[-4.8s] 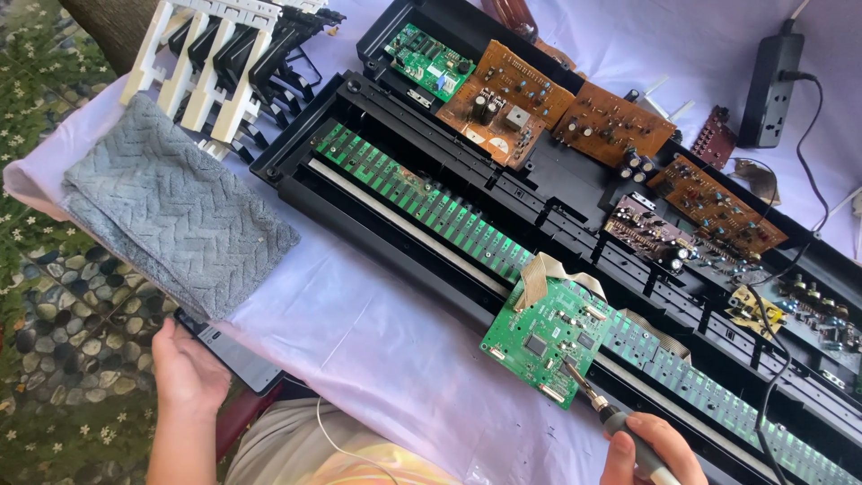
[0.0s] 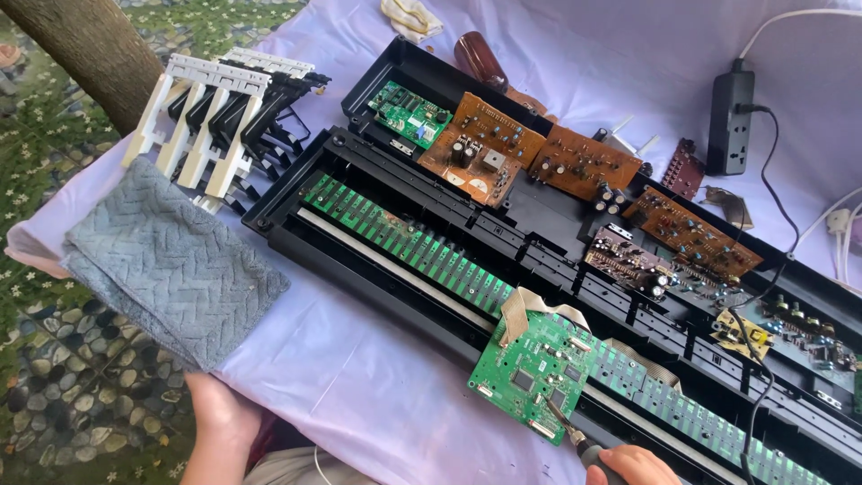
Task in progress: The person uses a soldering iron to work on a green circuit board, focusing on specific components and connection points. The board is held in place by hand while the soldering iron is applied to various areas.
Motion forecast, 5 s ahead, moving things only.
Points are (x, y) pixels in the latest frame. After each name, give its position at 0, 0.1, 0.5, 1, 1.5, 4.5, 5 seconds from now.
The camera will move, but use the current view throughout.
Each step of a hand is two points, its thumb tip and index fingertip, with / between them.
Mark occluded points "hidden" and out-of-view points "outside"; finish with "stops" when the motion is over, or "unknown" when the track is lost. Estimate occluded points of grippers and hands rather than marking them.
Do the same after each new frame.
soldering iron with grey and white handle: (601, 466) (600, 467) (605, 472) (608, 477) outside outside outside
left hand: outside/(234, 426) outside/(245, 433) (222, 419)/(254, 379) (194, 347)/(237, 319) (183, 370)/(197, 353) (227, 402)/(172, 376) (211, 321)/(132, 314)
right hand: (588, 460)/(599, 454) (589, 462)/(601, 454) (589, 463)/(600, 456) (593, 462)/(601, 452) (589, 467)/(597, 457) (598, 464)/(607, 456) (611, 467)/(624, 445)

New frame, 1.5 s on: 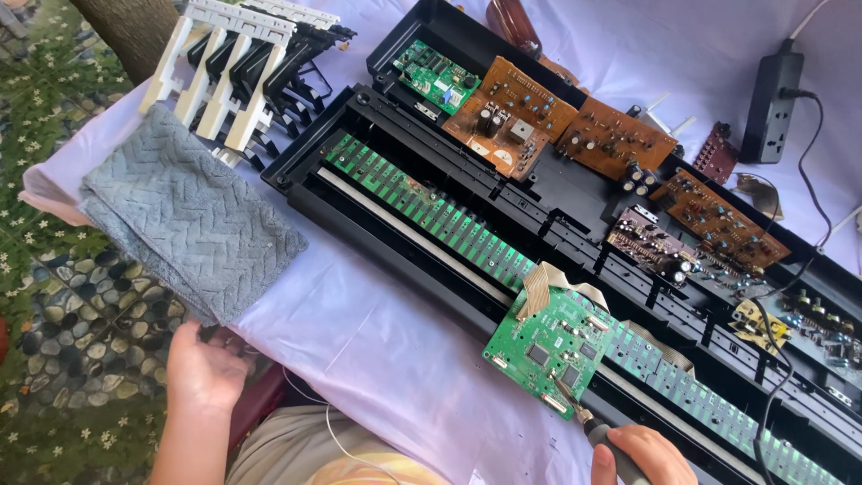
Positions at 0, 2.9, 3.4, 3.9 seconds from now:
soldering iron with grey and white handle: (622, 459) (638, 459) (658, 467) (725, 414)
left hand: (200, 319)/(213, 304) (240, 355)/(187, 326) (232, 270)/(155, 256) (533, 330)/(569, 254)
right hand: (601, 439)/(609, 431) (615, 435)/(624, 429) (627, 440)/(640, 419) (687, 389)/(670, 371)

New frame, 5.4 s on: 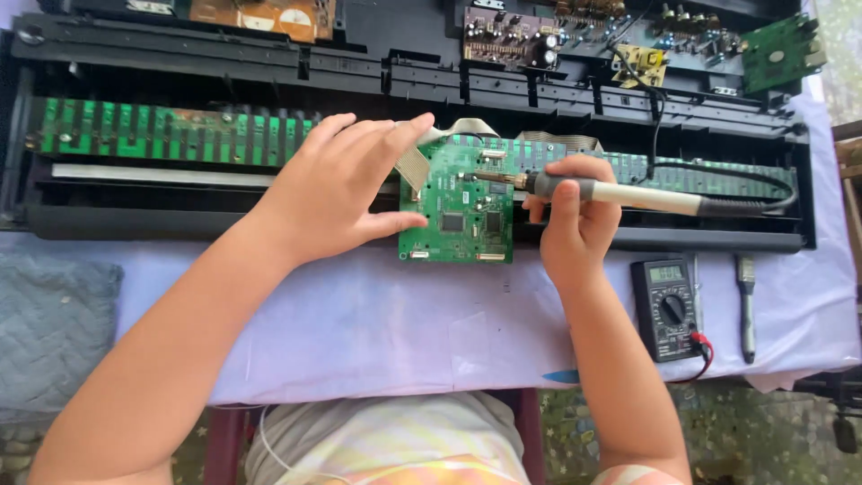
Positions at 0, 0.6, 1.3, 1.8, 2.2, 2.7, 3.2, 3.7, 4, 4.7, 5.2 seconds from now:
soldering iron with grey and white handle: (609, 193) (623, 186) (622, 184) (627, 184) (627, 184) (621, 184) (621, 183) (621, 184) (620, 184) (622, 185) (634, 189)
left hand: (422, 223)/(425, 123) (412, 198)/(429, 136) stops
right hand: (570, 186)/(554, 175) (583, 170)/(577, 166) (584, 168)/(575, 166) (589, 168)/(578, 167) (590, 169)/(581, 167) (580, 169)/(572, 164) (580, 169)/(572, 164) (580, 170)/(572, 165) (580, 170)/(571, 165) (582, 170)/(572, 166) (597, 172)/(588, 169)

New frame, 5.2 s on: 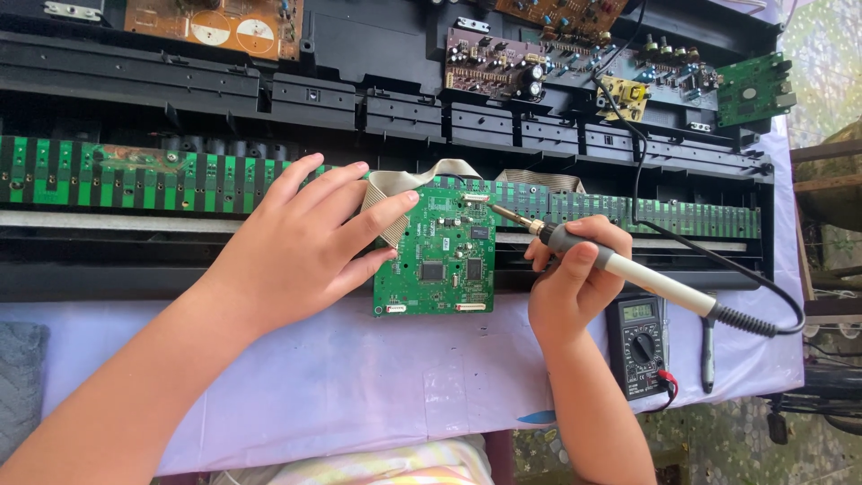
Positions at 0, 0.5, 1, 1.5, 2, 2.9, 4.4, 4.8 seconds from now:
soldering iron with grey and white handle: (624, 268) (621, 268) (619, 261) (611, 254) (607, 254) (612, 257) (602, 264) (605, 267)
left hand: (389, 253)/(405, 201) (388, 251)/(408, 200) (393, 252)/(412, 201) (394, 256)/(406, 205) (384, 250)/(387, 206) (392, 242)/(388, 190) (366, 226)/(358, 221) (369, 226)/(348, 225)
right hand: (588, 249)/(576, 236) (578, 243)/(572, 236) (579, 240)/(573, 231) (575, 235)/(568, 222) (571, 234)/(564, 223) (572, 237)/(566, 225) (565, 238)/(560, 226) (565, 240)/(561, 225)

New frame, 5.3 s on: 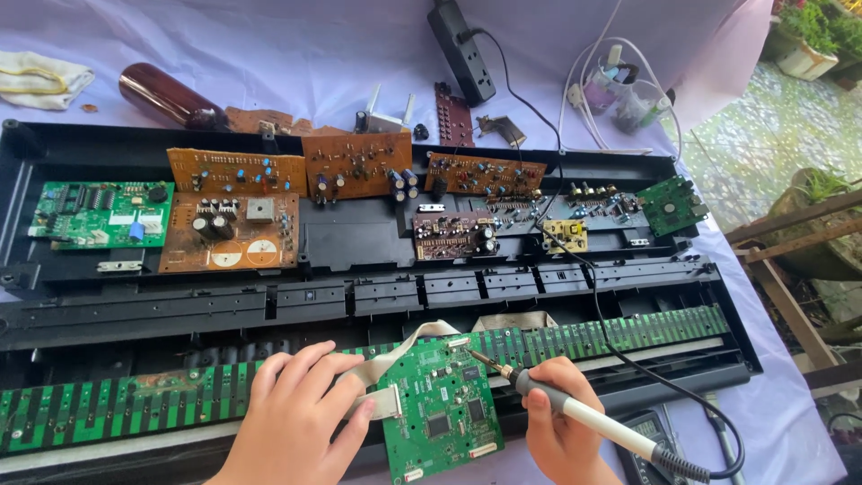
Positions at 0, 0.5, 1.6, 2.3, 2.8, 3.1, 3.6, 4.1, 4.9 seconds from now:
soldering iron with grey and white handle: (582, 414) (585, 415) (576, 430) (569, 440) (567, 439) (568, 439) (571, 441) stops
left hand: (366, 406)/(363, 382) (366, 408)/(355, 401) stops
right hand: (537, 392)/(533, 376) (542, 398)/(539, 380) (532, 409)/(535, 388) (524, 417)/(529, 392) (523, 417)/(527, 392) (524, 416)/(528, 391) (525, 418)/(528, 395) stops

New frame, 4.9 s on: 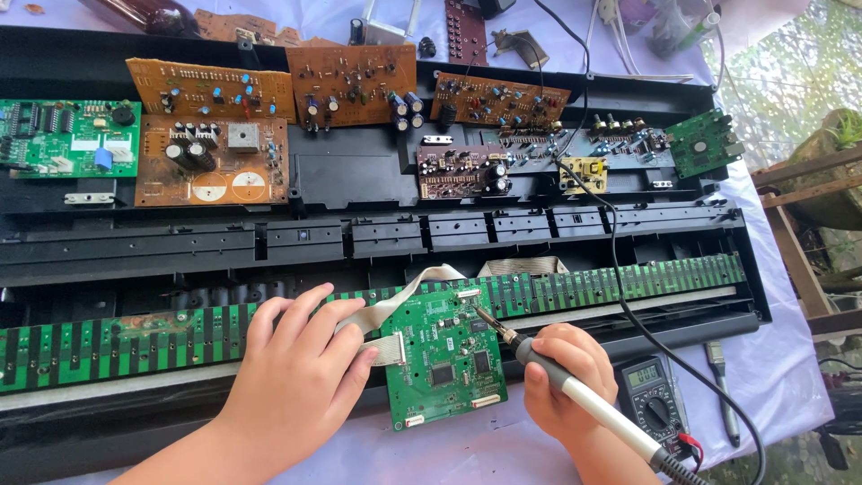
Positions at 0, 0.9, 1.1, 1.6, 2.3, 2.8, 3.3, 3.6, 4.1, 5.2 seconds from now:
soldering iron with grey and white handle: (580, 393) (586, 395) (578, 391) (578, 392) (577, 390) (597, 399) (586, 402) (586, 402) (584, 401) (578, 412)
right hand: (533, 368)/(539, 347) (537, 370)/(542, 347) (530, 370)/(535, 346) (529, 369)/(535, 346) (529, 367)/(534, 343) (548, 375)/(549, 355) (539, 378)/(542, 355) (537, 378)/(540, 355) (538, 377)/(541, 355) (529, 387)/(531, 363)

